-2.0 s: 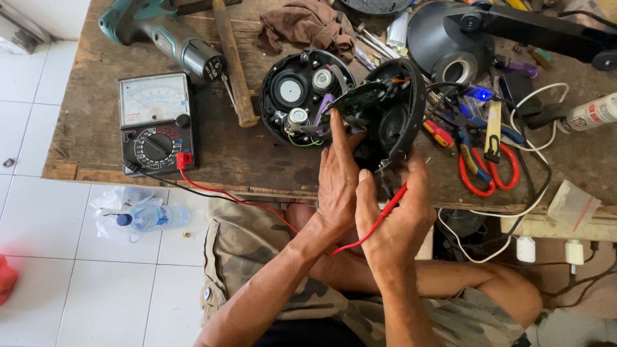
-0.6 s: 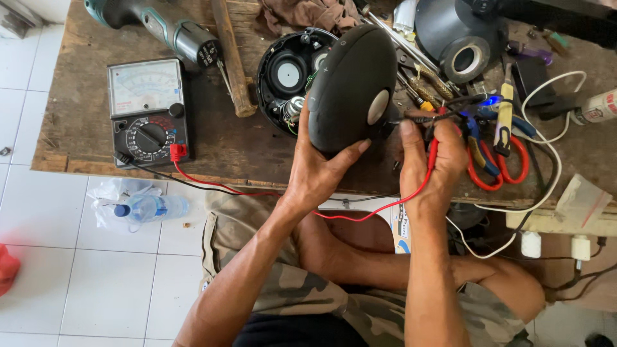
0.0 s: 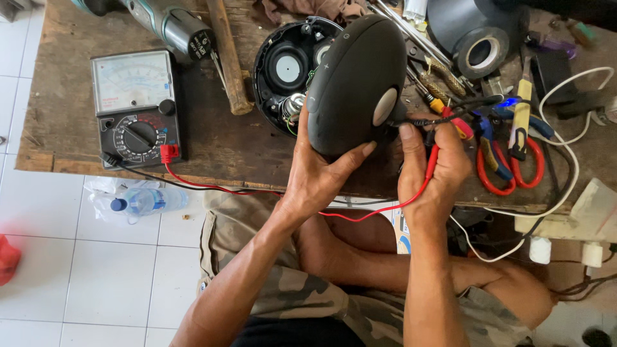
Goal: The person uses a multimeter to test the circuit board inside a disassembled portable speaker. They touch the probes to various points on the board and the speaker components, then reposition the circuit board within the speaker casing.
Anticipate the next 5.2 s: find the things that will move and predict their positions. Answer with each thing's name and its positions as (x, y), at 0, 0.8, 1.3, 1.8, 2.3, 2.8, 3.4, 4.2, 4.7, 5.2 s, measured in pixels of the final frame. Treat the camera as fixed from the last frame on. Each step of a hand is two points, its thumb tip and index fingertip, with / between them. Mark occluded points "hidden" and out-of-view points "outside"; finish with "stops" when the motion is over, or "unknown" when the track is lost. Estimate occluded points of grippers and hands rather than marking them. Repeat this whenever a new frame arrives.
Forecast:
black domed speaker shell: (357, 87) (353, 76) (352, 80) (367, 95) (369, 96) (385, 101) (401, 122) (395, 124) stops
green circuit board: hidden hidden hidden (331, 75) (335, 76) (356, 80) (361, 101) (369, 102) stops
red multimeter probe: (433, 159) (417, 158) (427, 162) (442, 160) (440, 160) (432, 166) (461, 178) (450, 261) (335, 252) (304, 250)
black cable with blue light: (458, 109) (445, 103) (448, 104) (465, 114) (457, 117) (460, 125) (481, 106) stops
left hand: (373, 148)/(318, 83) (366, 144)/(311, 86) (370, 146)/(318, 89) (378, 157)/(323, 84) (378, 158)/(323, 84) (378, 157)/(329, 85) (369, 178)/(358, 113) (238, 227)/(238, 217) (229, 200)/(231, 191) (232, 212)/(245, 215)
right hand: (407, 122)/(408, 120) (401, 124)/(406, 127) (400, 133)/(412, 124) (413, 136)/(418, 123) (414, 134)/(415, 139) (412, 138)/(410, 146) (434, 152)/(434, 153) (433, 250)/(424, 229) (311, 250)/(305, 229) (275, 249)/(276, 221)

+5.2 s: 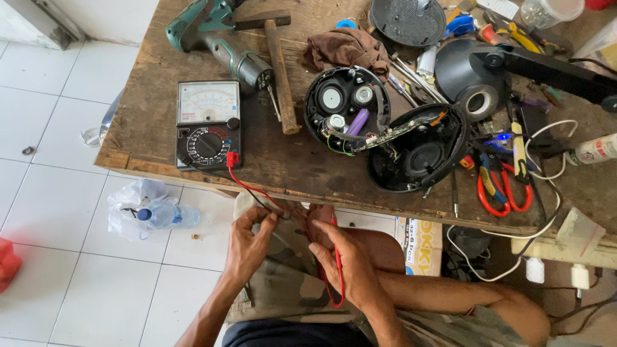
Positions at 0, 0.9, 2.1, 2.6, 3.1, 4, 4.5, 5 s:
green circuit board: (395, 132) (395, 132) (393, 133) (395, 144) (392, 149) stops
red multimeter probe: (336, 251) (381, 240) (465, 121) (428, 121) (415, 138) (410, 150) stops
black multimeter probe: (280, 214) (251, 257) (328, 174) (357, 171) (361, 175) (364, 168) stops
left hand: (273, 215)/(282, 220) (248, 246)/(254, 238) (348, 152)/(363, 128) (377, 162)/(380, 149) (376, 168)/(375, 158) (380, 165)/(382, 154) stops
right hand: (311, 247)/(312, 224) (354, 236)/(338, 240) (446, 123)/(442, 106) (410, 130)/(413, 124) (409, 146)/(408, 139) (410, 155)/(403, 148) stops

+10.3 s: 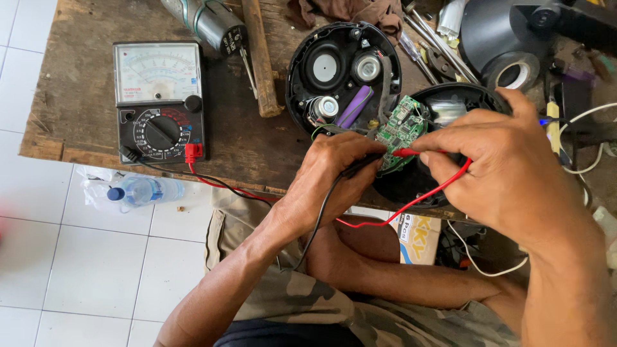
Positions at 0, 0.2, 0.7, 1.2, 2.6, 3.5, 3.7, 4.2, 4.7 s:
green circuit board: (402, 132) (404, 132) (408, 133) (399, 117) (409, 139) (391, 131) stops
red multimeter probe: (421, 151) (425, 149) (519, 129) (534, 180) (483, 142) stops
black multimeter probe: (361, 165) (359, 164) (349, 205) (356, 173) (405, 227) (383, 193) (387, 197) (386, 193) (389, 197)
left hand: (380, 161)/(388, 150) (381, 162)/(387, 148) (389, 176)/(396, 149) (377, 154)/(384, 132) (430, 200)/(448, 182) (418, 199)/(421, 168) (417, 197)/(424, 167) (409, 194)/(415, 167) (415, 196)/(419, 170)
right hand: (425, 154)/(414, 150) (433, 153)/(420, 143) (556, 161)/(550, 139) (510, 202)/(522, 187) (424, 163)/(426, 150) (427, 165)/(428, 146) (426, 169)/(427, 147) (425, 166)/(433, 143) (430, 157)/(431, 144)

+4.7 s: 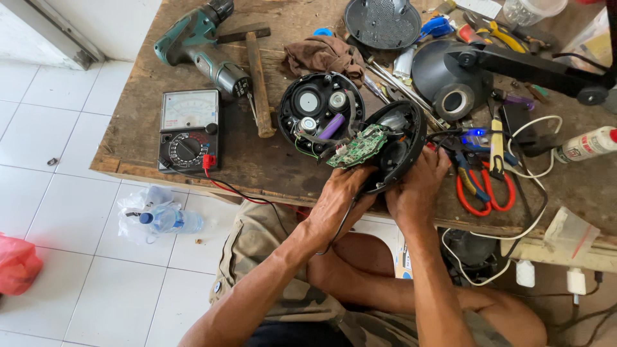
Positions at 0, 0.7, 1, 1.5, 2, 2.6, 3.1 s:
black domed speaker shell: (395, 146) (395, 135) (388, 134) stops
black multimeter probe: (358, 195) (344, 223) hidden hidden hidden hidden hidden
left hand: (378, 193)/(379, 171) (353, 221)/(361, 189) (279, 272)/(312, 234) (270, 270)/(267, 242) (270, 264)/(267, 240) (276, 267)/(276, 246) (283, 274)/(286, 249)
right hand: (393, 166)/(391, 154) (404, 174)/(413, 138) (418, 169)/(428, 141) (396, 200)/(421, 178) (393, 199)/(419, 174) stops

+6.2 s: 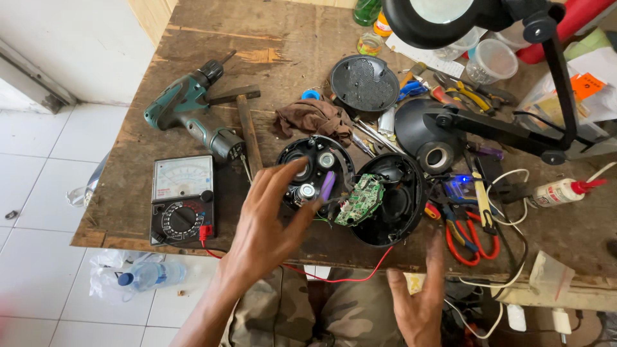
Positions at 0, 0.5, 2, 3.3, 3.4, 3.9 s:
black domed speaker shell: (389, 200) (387, 177) (372, 123) (363, 108) stops
speaker half with drivers and purple battery: (315, 173) (312, 181) (332, 207) stops
green circuit board: (361, 200) (361, 200) (358, 152) (353, 136) stops
left hand: (315, 208)/(299, 165) (311, 206)/(294, 176) (327, 146)/(328, 138) (330, 127)/(330, 117) stops
right hand: (392, 270)/(437, 231) (377, 222)/(396, 200) (379, 156)/(417, 130) (373, 128)/(396, 114) (368, 128)/(383, 122) (365, 131)/(369, 112)

